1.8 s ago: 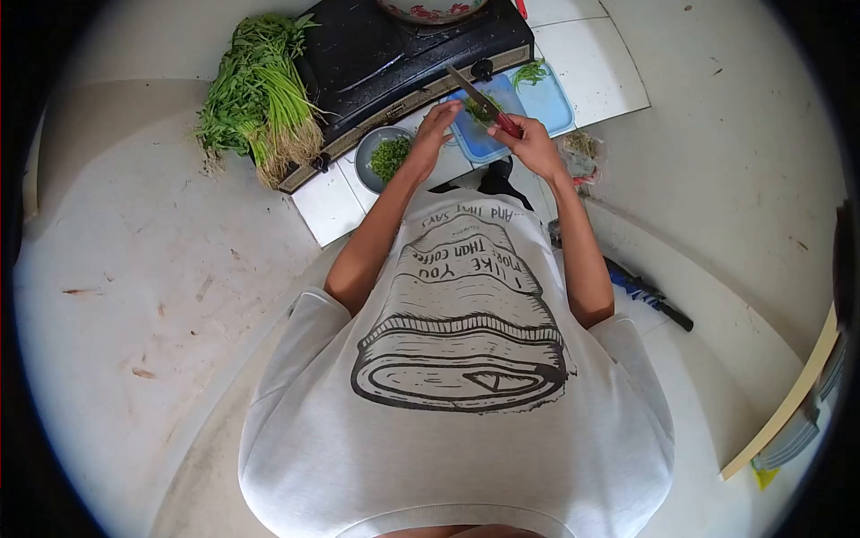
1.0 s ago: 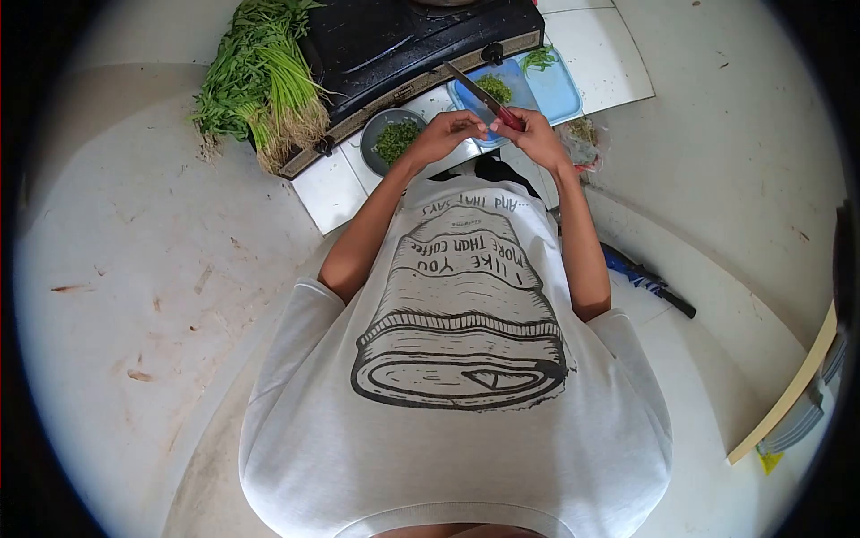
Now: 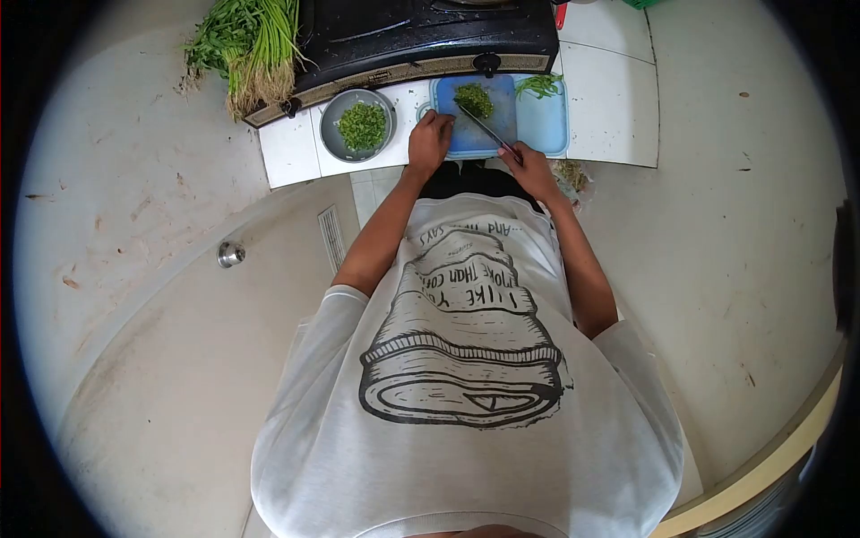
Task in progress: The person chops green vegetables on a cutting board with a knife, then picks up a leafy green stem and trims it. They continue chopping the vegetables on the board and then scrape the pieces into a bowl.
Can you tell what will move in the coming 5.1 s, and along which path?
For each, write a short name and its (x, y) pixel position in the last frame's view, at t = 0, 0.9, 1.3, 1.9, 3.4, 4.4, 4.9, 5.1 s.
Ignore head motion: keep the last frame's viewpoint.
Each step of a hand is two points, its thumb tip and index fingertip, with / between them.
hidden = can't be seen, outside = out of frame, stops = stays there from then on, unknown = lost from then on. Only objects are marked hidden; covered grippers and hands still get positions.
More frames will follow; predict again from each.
red-handled kitchen knife: (489, 132) (481, 136) (469, 128) (473, 129) (475, 135) stops
right hand: (501, 151)/(513, 159) (491, 151)/(504, 152) (478, 144)/(491, 146) (481, 148)/(494, 151) (483, 151)/(495, 154) (484, 149)/(495, 153) (480, 154)/(492, 158) (478, 153)/(490, 157)

